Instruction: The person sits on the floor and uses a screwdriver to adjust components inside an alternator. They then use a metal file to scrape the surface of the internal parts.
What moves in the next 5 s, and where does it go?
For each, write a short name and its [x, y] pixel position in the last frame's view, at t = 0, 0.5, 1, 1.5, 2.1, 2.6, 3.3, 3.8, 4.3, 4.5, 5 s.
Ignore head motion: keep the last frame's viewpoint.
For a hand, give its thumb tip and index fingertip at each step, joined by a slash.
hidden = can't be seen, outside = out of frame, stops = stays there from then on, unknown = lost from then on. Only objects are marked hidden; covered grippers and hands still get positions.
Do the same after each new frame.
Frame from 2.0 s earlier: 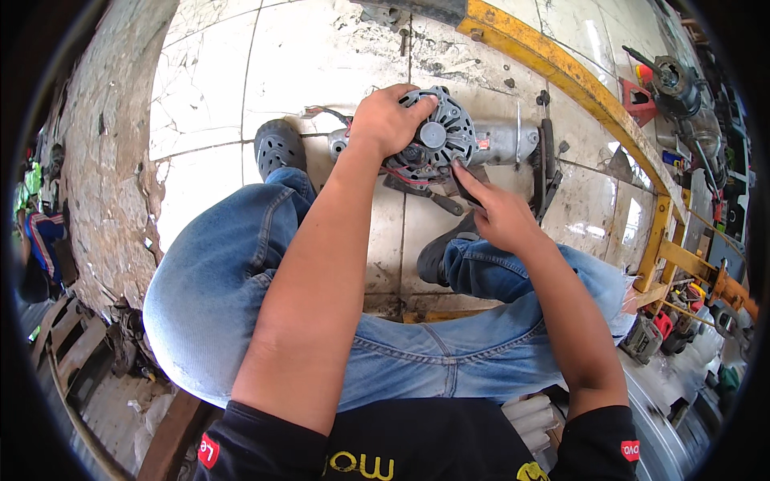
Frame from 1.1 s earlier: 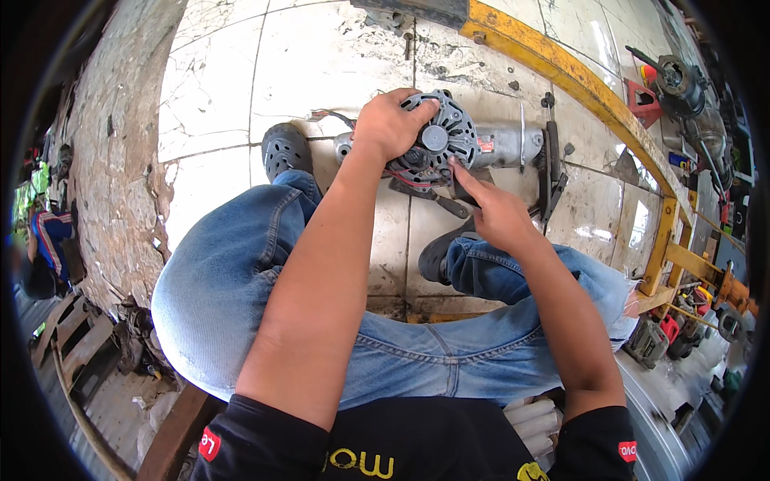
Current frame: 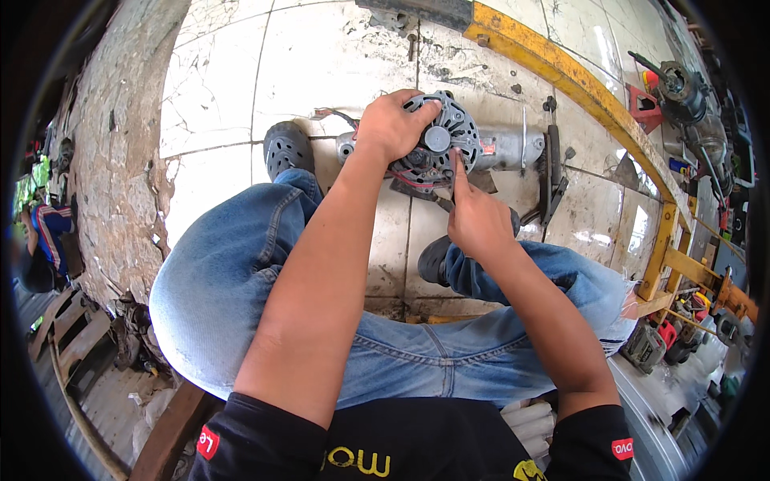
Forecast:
flat gray-brown abrasive strip: [454, 168] [459, 176] [474, 181] [465, 187] [503, 160] [474, 170] [478, 175] [472, 178] [494, 162] [472, 174] [485, 164]
right hand: [462, 212]/[458, 151] [470, 208]/[455, 154] [486, 204]/[454, 168] [481, 204]/[450, 164] [496, 171]/[487, 154] [464, 186]/[462, 199] [469, 190]/[473, 199] [452, 197]/[467, 203] [483, 185]/[488, 159] [469, 197]/[473, 149] [474, 197]/[472, 152]

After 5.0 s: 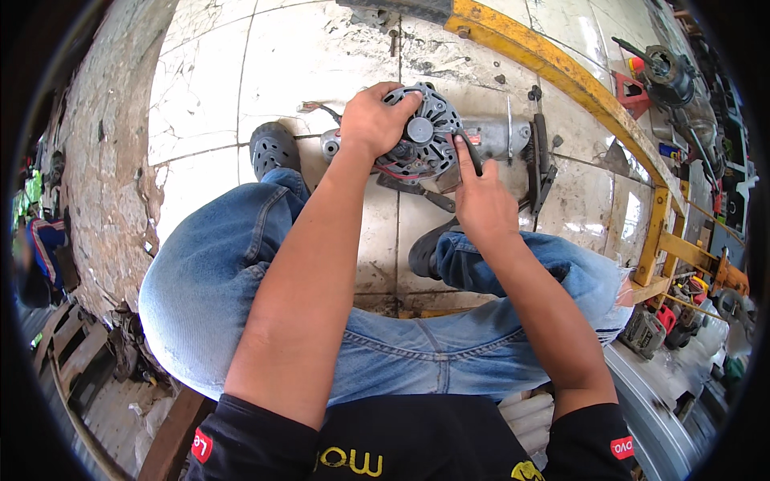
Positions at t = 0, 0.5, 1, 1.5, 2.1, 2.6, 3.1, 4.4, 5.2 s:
flat gray-brown abrasive strip: [470, 154] [459, 148] [462, 154] [471, 155] [471, 133] [460, 134] [471, 122] [447, 121] [443, 128]
black and red wiring harness: [327, 111] [327, 111] [327, 111] [324, 113] [330, 147] [327, 148] [416, 182] [386, 188] [386, 188]
left hand: [419, 98]/[394, 91] [421, 97]/[394, 92] [414, 97]/[393, 94] [402, 100]/[381, 97] [393, 114]/[396, 96] [392, 111]/[397, 97] [384, 110]/[371, 91] [397, 95]/[376, 94] [395, 96]/[373, 95]
right hand: [461, 187]/[457, 142] [450, 184]/[459, 142] [464, 183]/[466, 150] [477, 167]/[471, 142] [485, 149]/[463, 116] [473, 153]/[463, 118] [469, 132]/[459, 122] [441, 151]/[444, 118] [445, 144]/[443, 121]

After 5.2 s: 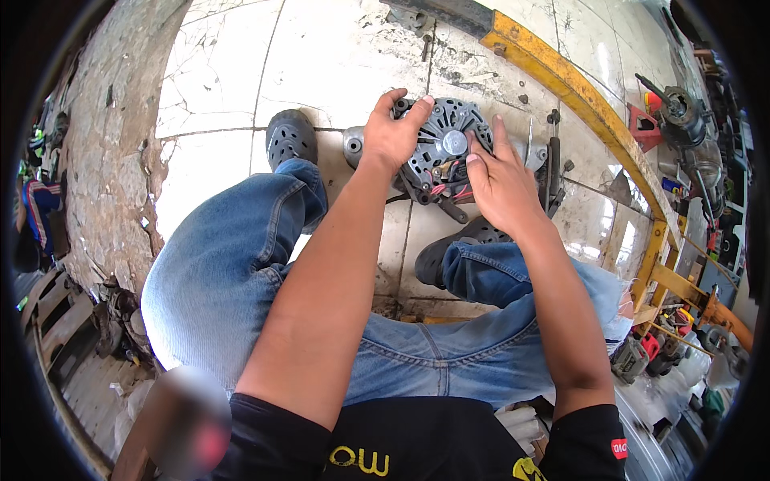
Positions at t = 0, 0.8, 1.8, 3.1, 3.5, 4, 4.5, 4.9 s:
flat gray-brown abrasive strip: [473, 142] [475, 145] [496, 135] [495, 142] [486, 131] [483, 136] [488, 143] [481, 134]
right hand: [474, 158]/[472, 135] [473, 166]/[475, 138] [506, 141]/[500, 129] [489, 144]/[492, 120] [487, 135]/[486, 128] [484, 135]/[484, 130] [486, 142]/[489, 136] [482, 136]/[484, 132]

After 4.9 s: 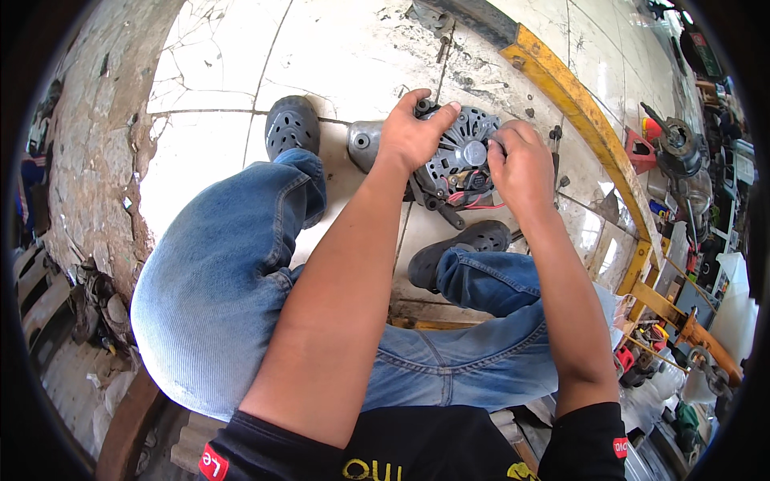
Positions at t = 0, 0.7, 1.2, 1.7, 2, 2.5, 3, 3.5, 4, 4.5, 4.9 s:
flat gray-brown abrasive strip: [494, 146] [501, 150] [496, 143] [525, 149] [532, 153] [510, 187] [497, 197] [518, 207] [491, 167] [479, 165] [481, 168]
black and red wiring harness: [433, 202] [433, 202] [433, 202] [433, 202] [433, 202] [443, 203] [459, 220] [445, 201] [416, 154] [414, 191] [412, 78]
left hand: [458, 109]/[425, 100] [460, 111]/[436, 104] [459, 110]/[449, 109] [454, 109]/[443, 109] [449, 108]/[440, 111] [443, 104]/[436, 114] [436, 118]/[426, 100] [421, 150]/[421, 128] [392, 109]/[388, 109] [402, 121]/[405, 158] [396, 86]/[380, 85]
right hand: [495, 148]/[497, 144] [499, 149]/[500, 146] [494, 147]/[497, 144] [521, 151]/[520, 145] [528, 151]/[527, 146] [513, 157]/[509, 153] [505, 157]/[497, 157] [515, 172]/[507, 172] [489, 169]/[487, 160] [479, 172]/[478, 163] [481, 181]/[482, 175]

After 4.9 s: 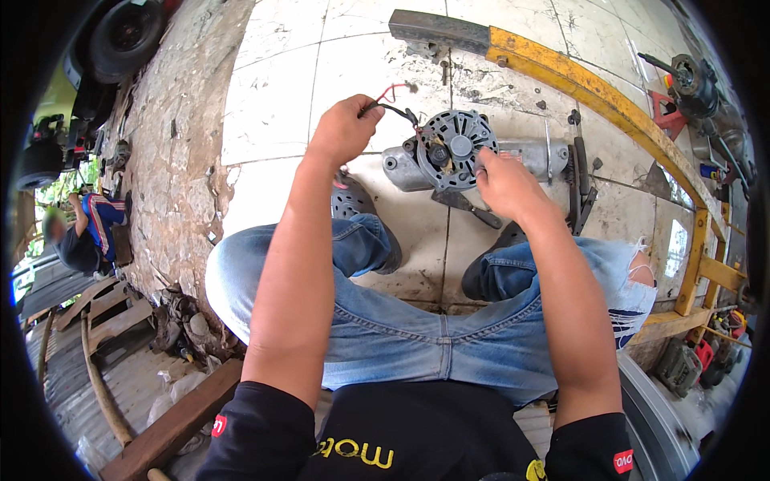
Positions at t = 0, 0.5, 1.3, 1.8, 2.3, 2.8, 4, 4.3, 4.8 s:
flat gray-brown abrasive strip: [480, 162] [479, 166] [478, 173] [480, 168] [479, 182] [501, 197] [484, 146] [465, 150] [455, 152]
black and red wiring harness: [377, 106] [382, 95] [353, 64] [371, 149] [368, 117] stops
left hand: [384, 114]/[377, 117] [408, 66]/[403, 90] [330, 82]/[337, 71] [386, 143]/[390, 147] [425, 126]/[421, 129] [431, 121]/[433, 127] [428, 107]/[435, 110] stops
right hand: [482, 173]/[485, 169] [488, 178]/[489, 173] [477, 182]/[477, 172] [480, 173]/[478, 164] [480, 173]/[478, 166] [505, 169]/[500, 168] [483, 151]/[480, 134] [465, 155]/[465, 145] [456, 157]/[458, 151]

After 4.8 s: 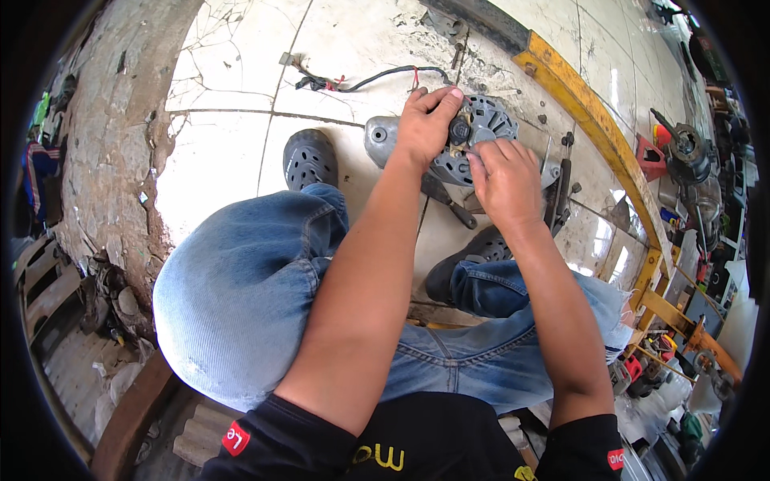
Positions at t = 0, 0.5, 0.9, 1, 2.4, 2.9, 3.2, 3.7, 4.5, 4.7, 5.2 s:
right hand: [473, 160]/[477, 155] [480, 161]/[484, 156] [479, 160]/[483, 155] [478, 159]/[482, 155] [478, 165]/[476, 156] [483, 165]/[473, 159] [483, 170]/[467, 167] [484, 169]/[473, 156] [490, 171]/[479, 161] [488, 173]/[473, 163] [488, 171]/[484, 154]

